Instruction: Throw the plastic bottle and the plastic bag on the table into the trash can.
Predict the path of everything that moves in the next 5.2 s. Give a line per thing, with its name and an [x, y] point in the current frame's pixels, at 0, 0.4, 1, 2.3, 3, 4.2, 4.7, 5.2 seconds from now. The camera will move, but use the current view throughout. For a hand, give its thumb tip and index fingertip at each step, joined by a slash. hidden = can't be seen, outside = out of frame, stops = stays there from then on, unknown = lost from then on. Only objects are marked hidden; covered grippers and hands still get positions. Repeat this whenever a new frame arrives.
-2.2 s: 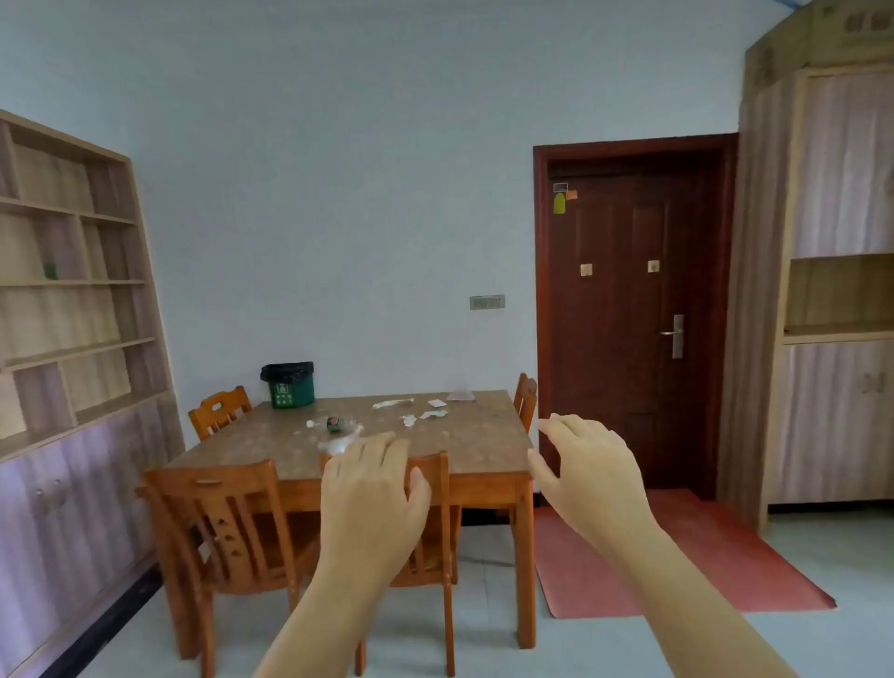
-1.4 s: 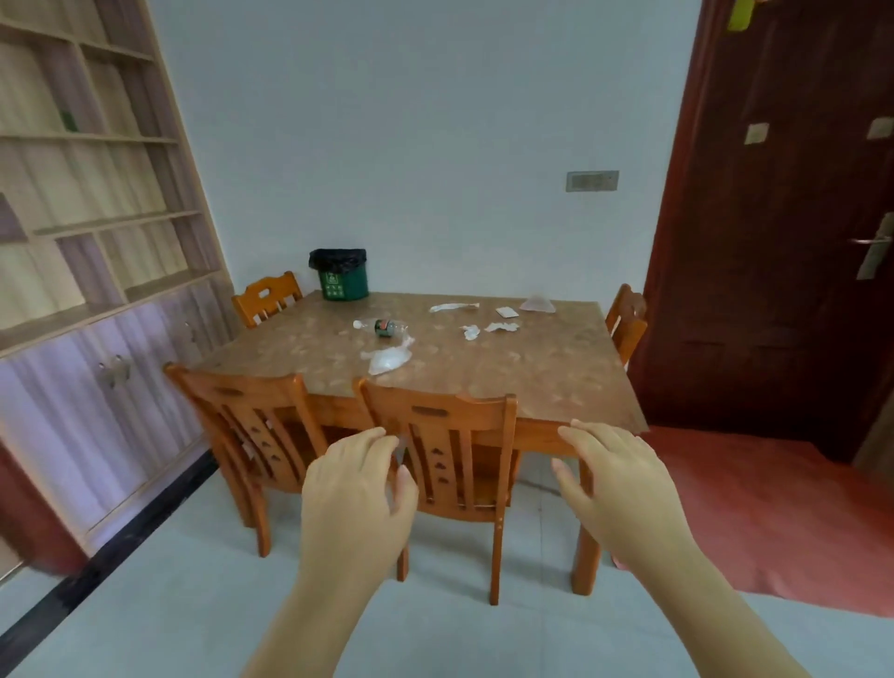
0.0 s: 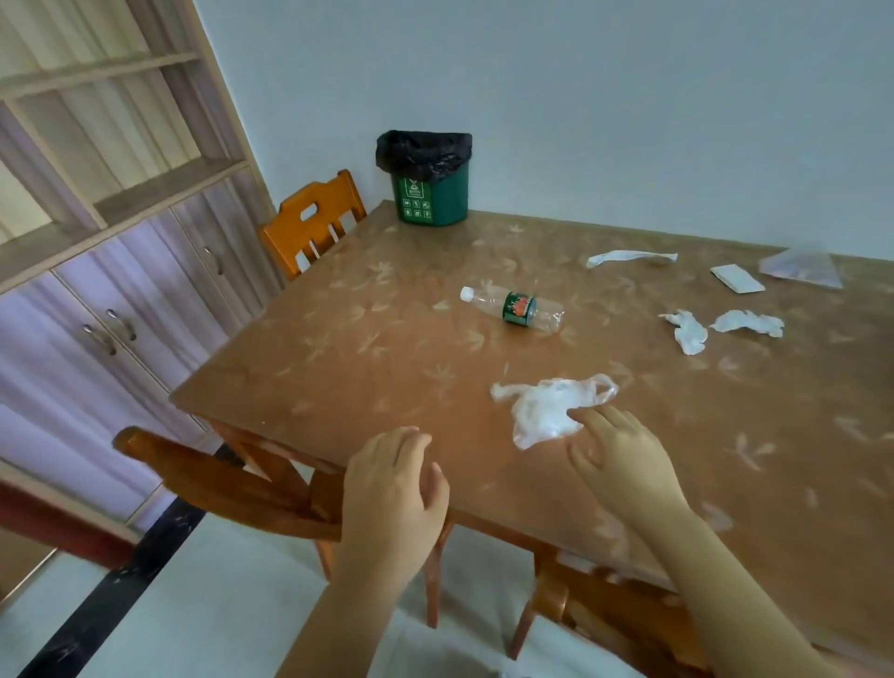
clear plastic water bottle: [514, 306] [514, 306] [514, 306] [513, 304] [449, 331] outside outside [53, 276]
white plastic bag: [553, 405] [553, 405] [529, 426] [605, 323] [554, 337] [72, 424] [57, 337] [140, 266]
left hand: [432, 473]/[426, 446] [428, 414]/[427, 393] [407, 405]/[409, 386] [524, 321]/[531, 295] [466, 347]/[461, 318] outside outside [66, 288]/[69, 260]
right hand: [577, 448]/[570, 420] [543, 395]/[541, 377] [542, 411]/[541, 407] [627, 313]/[630, 312] [574, 328]/[575, 324] [91, 394]/[99, 385] [87, 324]/[78, 317] [156, 262]/[153, 253]

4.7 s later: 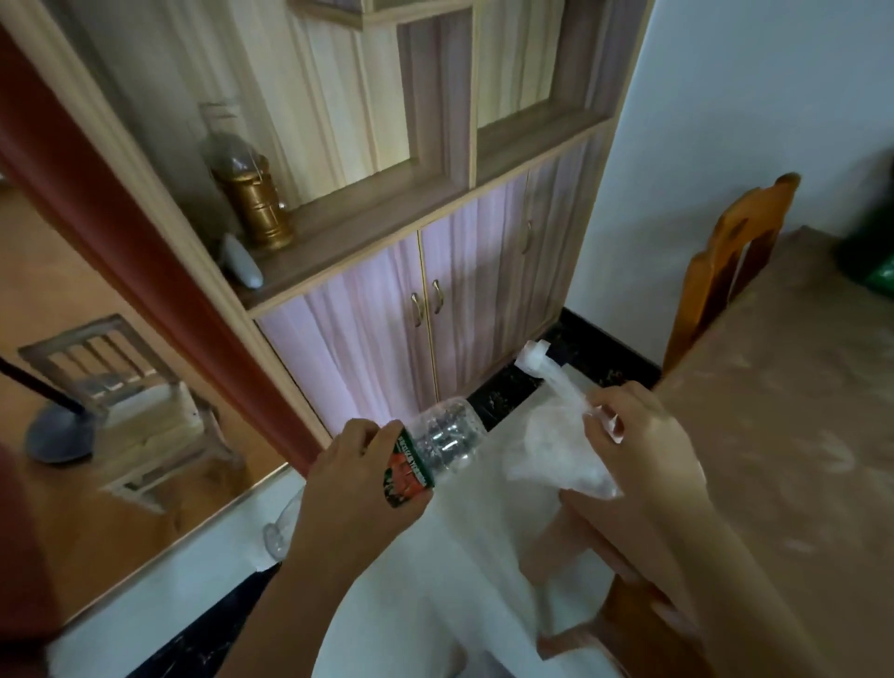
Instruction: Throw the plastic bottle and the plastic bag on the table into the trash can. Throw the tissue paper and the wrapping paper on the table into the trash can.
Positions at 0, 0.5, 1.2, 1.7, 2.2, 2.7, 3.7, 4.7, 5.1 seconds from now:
clear plastic water bottle: [391, 472] [497, 258] [657, 145] [798, 93] [862, 60] outside hidden hidden hidden
white plastic bag: [559, 439] [615, 313] [738, 216] [889, 162] outside hidden hidden hidden hidden
left hand: [427, 504]/[401, 438] [508, 310]/[512, 264] [659, 190]/[676, 158] [798, 131]/[825, 97] [864, 91]/outside outside outside [749, 276]/[770, 284] [581, 356]/[595, 368]
right hand: [595, 428]/[591, 416] [641, 315]/[643, 299] [775, 212]/[778, 207] outside outside outside outside [686, 292]/[693, 310] [489, 358]/[477, 377]

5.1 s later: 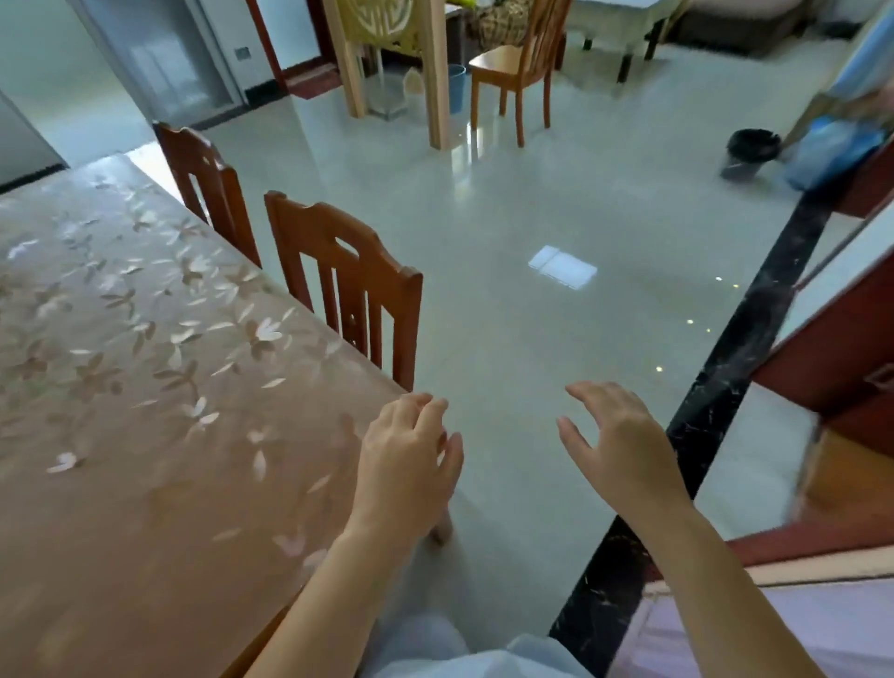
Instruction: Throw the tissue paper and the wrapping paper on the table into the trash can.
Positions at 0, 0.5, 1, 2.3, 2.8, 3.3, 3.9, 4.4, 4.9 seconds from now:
left hand: [454, 441]/[444, 410] [566, 267]/[561, 247] [532, 163]/[525, 150] [280, 67]/[270, 65] [212, 43]/[203, 41] [113, 46]/[106, 50] outside outside outside
right hand: [563, 420]/[570, 390] [650, 255]/[655, 238] [595, 150]/[597, 139] [309, 62]/[304, 59] [236, 37]/[231, 35] [143, 47]/[137, 46] [19, 67]/[10, 68] outside outside

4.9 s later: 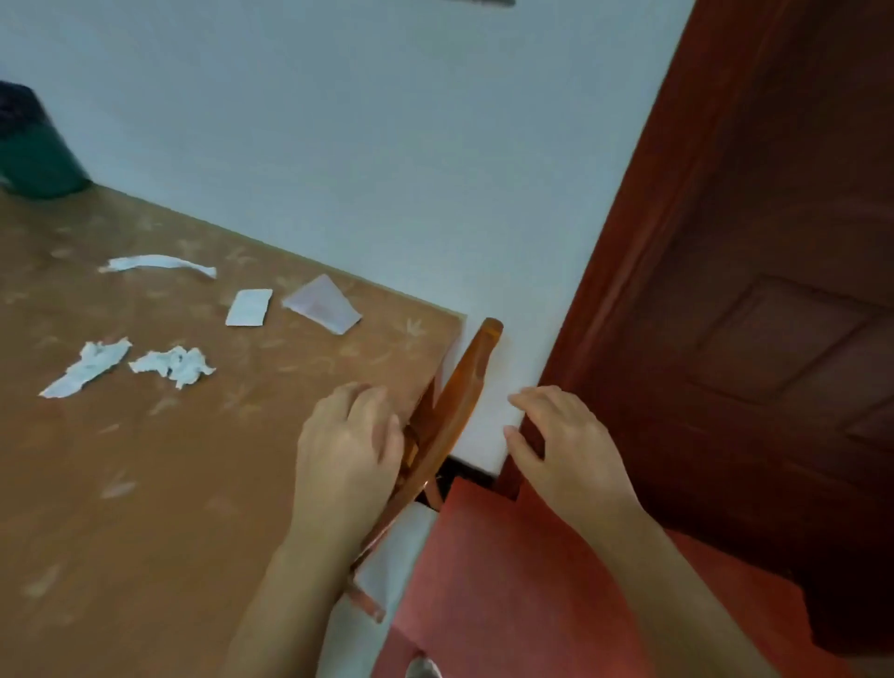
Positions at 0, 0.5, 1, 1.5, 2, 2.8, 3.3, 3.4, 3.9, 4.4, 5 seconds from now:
folded white tissue: [249, 308] [249, 308] [249, 308] [249, 308] [249, 308] [251, 317] [248, 366] [231, 392] outside hidden hidden
translucent pinkish wrapping paper: [323, 303] [323, 303] [323, 303] [317, 305] [311, 266] [316, 277] [315, 326] [304, 343] [158, 566] outside hidden
left hand: [385, 420]/[381, 394] [316, 367]/[297, 350] [287, 349]/[269, 339] [265, 350]/[249, 343] [260, 318]/[238, 317] [256, 330]/[252, 326] [255, 386]/[245, 376] [241, 409]/[230, 403] outside unknown
right hand: [512, 430]/[513, 399] [390, 313]/[383, 297] [332, 283]/[324, 265] [302, 294]/[311, 275] [306, 257]/[310, 238] [310, 268]/[316, 247] [315, 317]/[309, 293] [305, 330]/[293, 309] [161, 555]/[113, 530] outside unknown

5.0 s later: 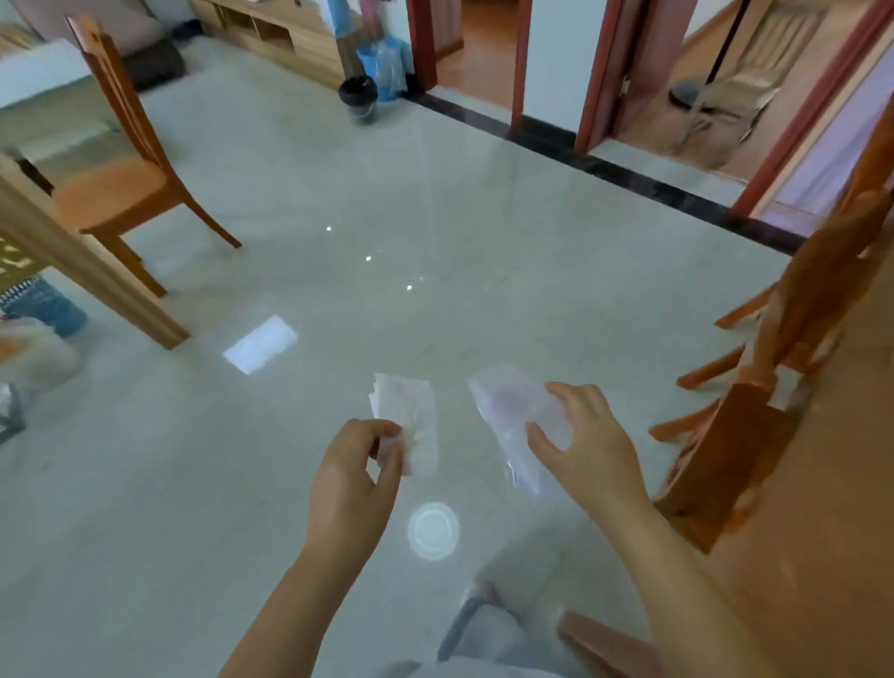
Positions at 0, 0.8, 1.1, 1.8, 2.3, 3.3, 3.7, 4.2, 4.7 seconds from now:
folded white tissue: [407, 422] [512, 103] [626, 60] outside outside outside outside outside outside
translucent pinkish wrapping paper: [520, 424] [559, 151] [673, 113] [856, 16] outside outside outside outside outside
left hand: [391, 447]/[400, 434] [503, 114]/[509, 104] [616, 68]/[623, 60] outside outside outside outside outside outside
right hand: [530, 425]/[544, 387] [563, 134]/[584, 116] [676, 101]/[699, 92] outside outside outside outside outside outside

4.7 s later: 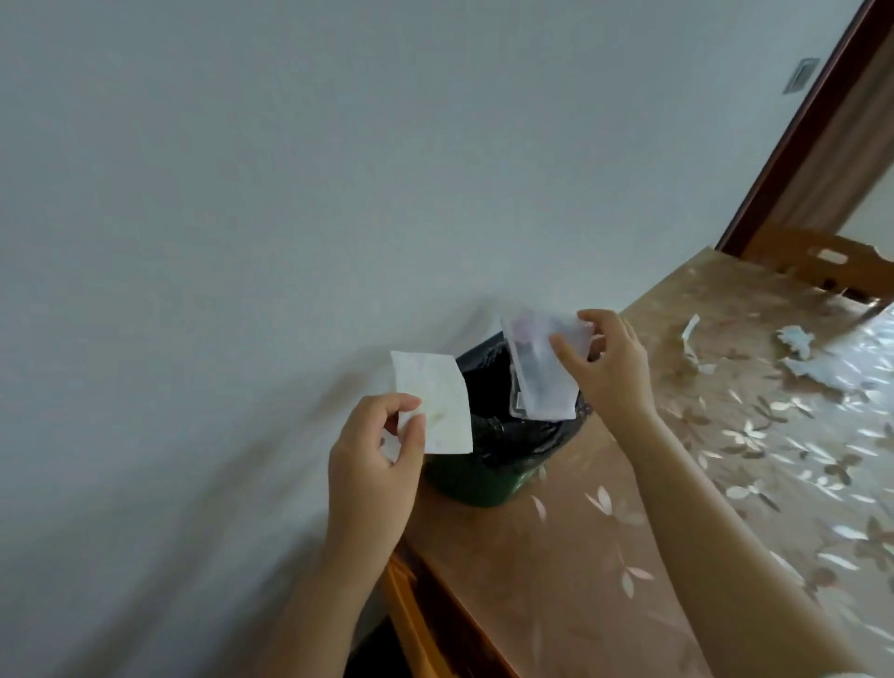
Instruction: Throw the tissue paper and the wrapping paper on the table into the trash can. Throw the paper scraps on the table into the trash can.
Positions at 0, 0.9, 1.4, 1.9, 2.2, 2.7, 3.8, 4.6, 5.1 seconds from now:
folded white tissue: [433, 403] [502, 356] [507, 399] hidden hidden hidden hidden hidden hidden
translucent pinkish wrapping paper: [545, 363] [534, 392] [534, 392] hidden hidden hidden hidden hidden hidden
left hand: [416, 418]/[418, 404] [490, 359]/[494, 350] [581, 440]/[578, 431] outside outside unknown
right hand: [552, 336]/[575, 316] [581, 407]/[600, 392] [643, 501]/[664, 485] outside outside unknown

